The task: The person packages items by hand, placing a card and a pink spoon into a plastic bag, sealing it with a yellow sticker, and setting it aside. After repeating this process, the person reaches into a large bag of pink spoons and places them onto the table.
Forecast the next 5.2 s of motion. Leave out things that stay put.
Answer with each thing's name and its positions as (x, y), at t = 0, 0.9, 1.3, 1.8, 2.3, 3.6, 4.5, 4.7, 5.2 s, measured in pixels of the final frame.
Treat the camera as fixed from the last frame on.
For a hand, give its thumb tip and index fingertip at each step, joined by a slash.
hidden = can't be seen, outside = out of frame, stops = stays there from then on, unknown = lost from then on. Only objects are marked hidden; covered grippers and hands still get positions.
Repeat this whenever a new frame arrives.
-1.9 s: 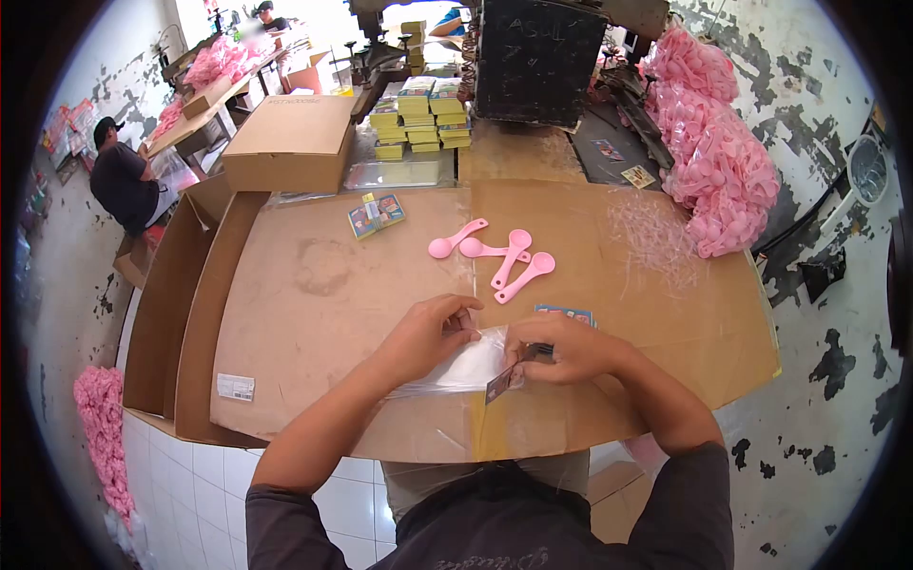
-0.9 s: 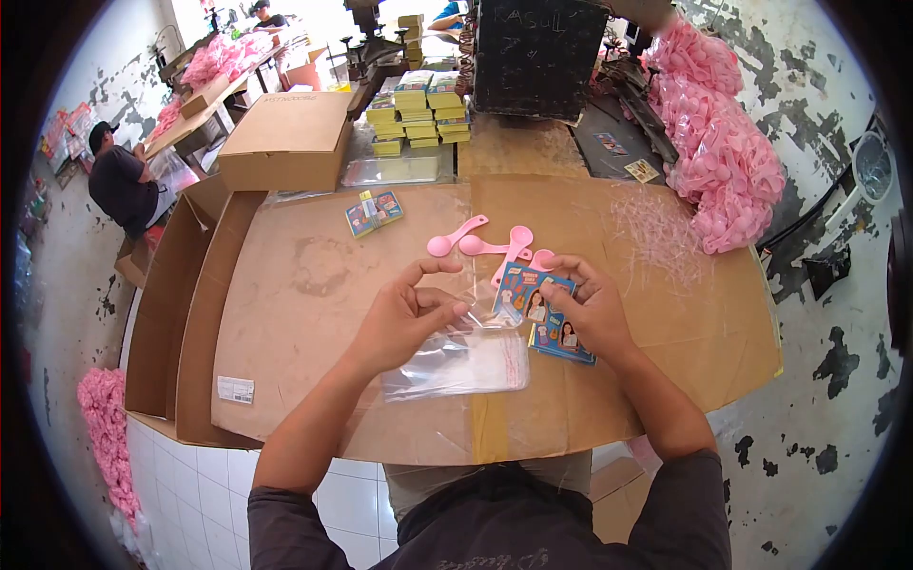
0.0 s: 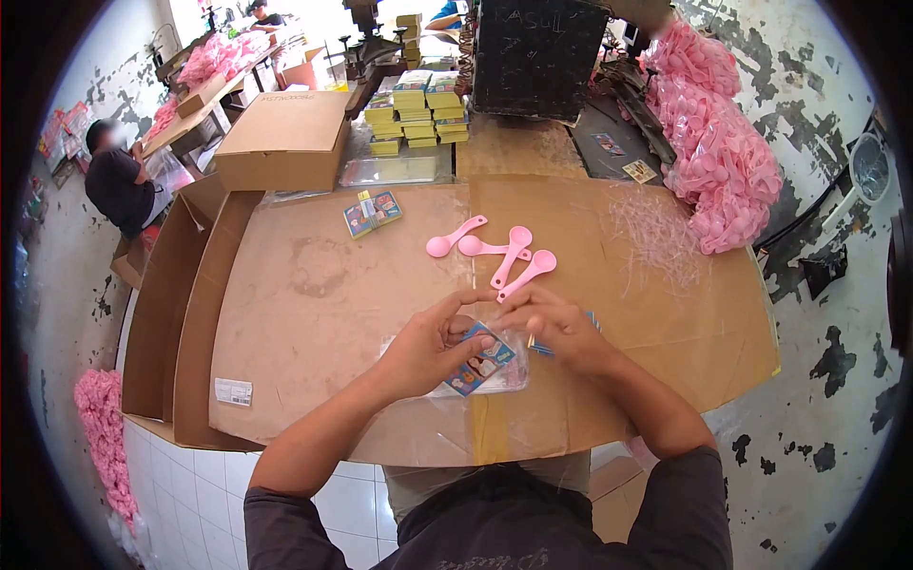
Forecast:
pink plastic spoon: (528, 274) (525, 286) (486, 343) (505, 347) (471, 389) (468, 398) (485, 371) (494, 367) (498, 372)
blue card with yellow back: (475, 358) (479, 353) (482, 348) (507, 347) (479, 362) (475, 380) (486, 348) (495, 341) (498, 346)
clear plastic bag: (464, 362) (470, 360) (477, 354) (504, 344) (476, 351) (477, 369) (486, 348) (495, 345) (498, 348)
left hand: (489, 339)/(492, 295) (488, 341)/(498, 310) (487, 329)/(496, 305) (476, 336)/(482, 283) (472, 324)/(480, 298) (477, 333)/(480, 296) (468, 309)/(470, 280) (475, 316)/(481, 293) (468, 323)/(483, 308)
right hand: (517, 328)/(508, 327) (533, 269)/(535, 219) (528, 286)/(517, 259) (528, 309)/(518, 299) (500, 289)/(497, 272) (546, 252)/(555, 241) (502, 318)/(493, 302) (513, 310)/(505, 299) (528, 311)/(515, 303)

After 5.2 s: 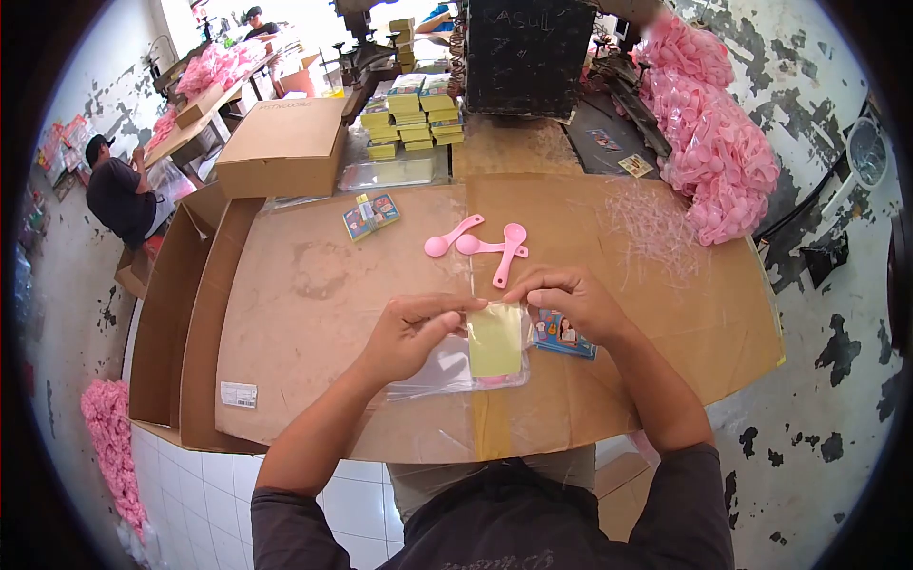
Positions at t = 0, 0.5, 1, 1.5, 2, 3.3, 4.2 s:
pink plastic spoon: (495, 366) (494, 366) (430, 348) hidden hidden hidden hidden
blue card with yellow back: (495, 341) (494, 336) (405, 310) hidden hidden hidden hidden
blue card with yellow back: (565, 333) (565, 333) (565, 333) (565, 326) (507, 365) (495, 322) (461, 340)
clear plastic bag: (495, 343) (494, 340) (410, 315) hidden hidden hidden hidden
left hand: (464, 319)/(479, 304) (467, 309)/(480, 296) (387, 316)/(394, 300) (464, 346)/(457, 318) (472, 331)/(468, 324) (476, 333)/(479, 306) (467, 315)/(472, 304)
right hand: (524, 306)/(511, 298) (517, 315)/(501, 293) (542, 299)/(533, 274) (575, 311)/(577, 298) (522, 363)/(517, 353) (510, 317)/(511, 297) (514, 254)/(511, 222)

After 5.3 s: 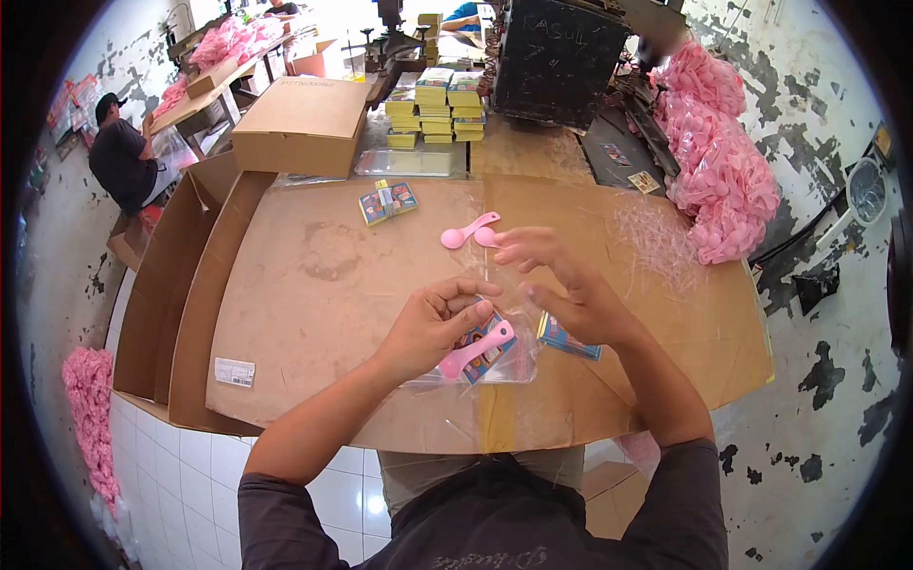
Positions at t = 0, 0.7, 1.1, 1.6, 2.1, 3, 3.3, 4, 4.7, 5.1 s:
pink plastic spoon: (475, 351) (489, 377) (498, 396) hidden hidden (497, 364) (511, 357) (515, 363) (514, 368) (515, 352)
blue card with yellow back: (482, 346) (519, 341) (504, 364) (500, 358) (496, 362) (498, 338) (509, 328) (517, 335) (511, 332) (498, 311)
clear plastic bag: (476, 351) (514, 336) (504, 356) (500, 352) (498, 355) (498, 338) (509, 331) (517, 339) (512, 337) (499, 316)
left hand: (488, 306)/(498, 295) (506, 306)/(517, 282) (500, 305)/(507, 282) (496, 321)/(494, 301) (504, 318)/(506, 293) (481, 285)/(483, 271) (491, 295)/(497, 281) (485, 313)/(505, 305) (484, 305)/(497, 295) (493, 305)/(493, 272)
right hand: (519, 296)/(510, 278) (540, 299)/(534, 281) (529, 294)/(531, 281) (520, 305)/(515, 283) (551, 264)/(558, 249) (521, 328)/(510, 297) (529, 312)/(518, 292) (545, 308)/(534, 301) (536, 304)/(525, 289) (529, 315)/(514, 300)

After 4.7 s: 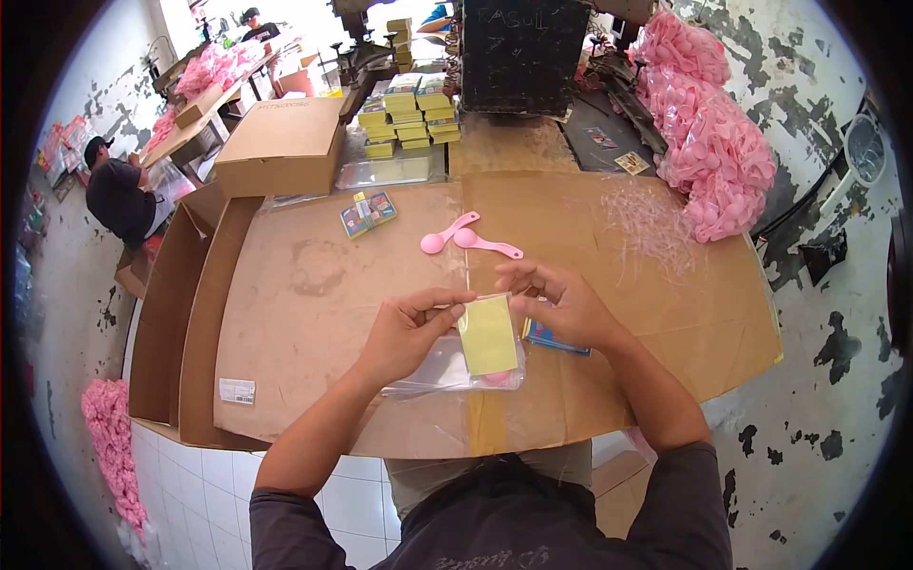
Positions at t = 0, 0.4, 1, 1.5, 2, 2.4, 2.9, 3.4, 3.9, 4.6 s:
pink plastic spoon: (486, 244) (486, 244) (486, 244) (486, 244) (486, 244) (486, 244) (486, 244) (486, 244) (510, 266) (471, 345)
blue card with yellow back: (488, 335) (468, 315) hidden hidden hidden hidden hidden hidden hidden hidden
blue card with yellow back: (556, 335) (556, 335) (560, 321) (518, 339) (517, 315) (525, 293) (505, 336) (460, 333) (451, 326) (462, 348)
clear plastic bag: (489, 339) (470, 320) hidden hidden hidden hidden hidden hidden hidden hidden
clear plastic bag: hidden (447, 370) (447, 370) (455, 358) (437, 342) (443, 347) (466, 357) (445, 348) (432, 343) (445, 359)
left hand: (458, 310)/(472, 297) (460, 310)/(461, 276) (441, 311)/(433, 285) (469, 332)/(461, 314) (444, 304)/(454, 302) (458, 310)/(468, 319) (485, 347)/(485, 336) (458, 308)/(468, 305) (449, 302)/(455, 296) (465, 322)/(478, 306)
right hand: (511, 304)/(500, 289) (501, 317)/(486, 302) (566, 315)/(565, 296) (534, 337)/(528, 323) (527, 315)/(521, 293) (538, 292)/(537, 268) (514, 324)/(509, 295) (478, 309)/(462, 283) (525, 249)/(517, 247) (490, 324)/(459, 271)

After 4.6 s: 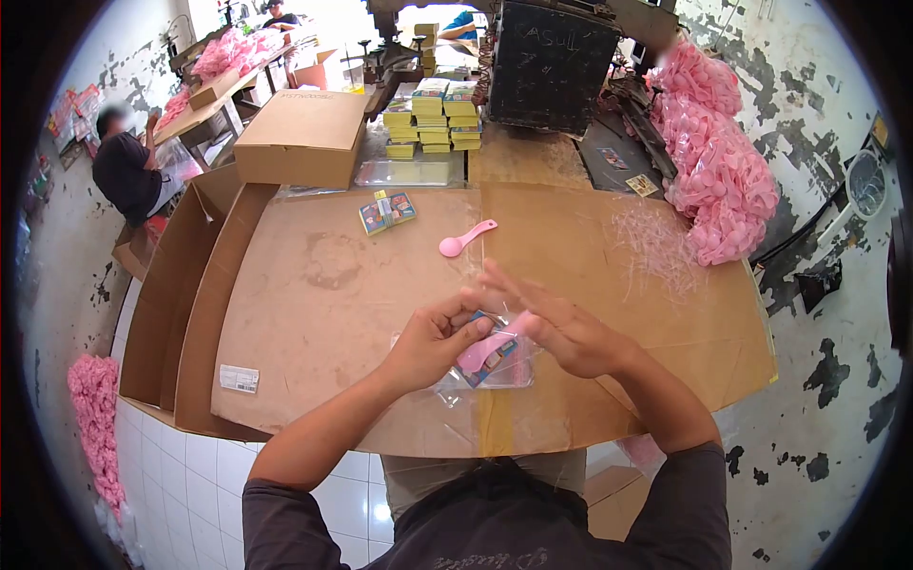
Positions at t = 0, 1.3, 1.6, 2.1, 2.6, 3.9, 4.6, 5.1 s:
pink plastic spoon: (489, 346) (490, 395) (484, 402) (492, 379) (499, 372) (502, 372) (493, 335) (194, 269)
blue card with yellow back: (486, 348) (498, 368) (496, 374) (493, 355) (496, 345) (503, 341) (481, 298) hidden
clear plastic bag: (479, 355) (496, 362) (494, 368) (496, 347) (498, 342) (504, 344) (483, 304) (194, 269)
left hand: (487, 324)/(500, 310) (488, 326)/(493, 289) (494, 334)/(496, 293) (481, 322)/(484, 283) (471, 302)/(476, 269) (475, 315)/(488, 303) (463, 311)/(466, 296) (418, 276)/(420, 256)
right hand: (517, 325)/(489, 274) (510, 303)/(506, 284) (510, 312)/(507, 293) (625, 257)/(621, 259) (579, 289)/(570, 265) (532, 311)/(519, 301) (542, 289)/(530, 272) (584, 316)/(581, 294)

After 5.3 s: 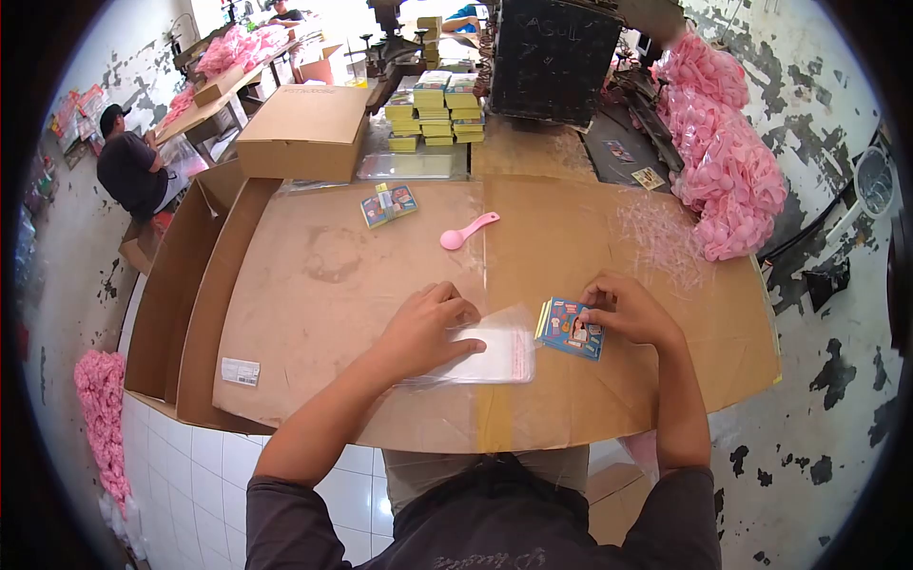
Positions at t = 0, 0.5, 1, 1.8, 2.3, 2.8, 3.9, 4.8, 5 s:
pink plastic spoon: (468, 231) (468, 231) (468, 231) (468, 231) (468, 231) (463, 232) (463, 340) (490, 366) (485, 366)
blue card with yellow back: (572, 328) (573, 312) (523, 349) (514, 308) (484, 311) (431, 306) (455, 336) (462, 351) (453, 350)
clear plastic bag: (474, 349) (467, 348) (451, 328) (448, 336) (457, 353) (431, 335) (458, 345) (481, 337) (475, 336)
left hand: (475, 345)/(470, 316) (468, 326)/(466, 319) (461, 299)/(466, 299) (470, 312)/(476, 313) (478, 319)/(480, 317) (447, 276)/(453, 280) (472, 310)/(484, 309) (473, 310)/(489, 294) (467, 305)/(486, 289)
right hand: (586, 320)/(587, 304) (589, 304)/(587, 295) (528, 346)/(526, 334) (532, 296)/(525, 286) (502, 295)/(488, 276) (486, 230)/(475, 218) (498, 283)/(464, 259) (502, 288)/(496, 272) (497, 285)/(487, 265)

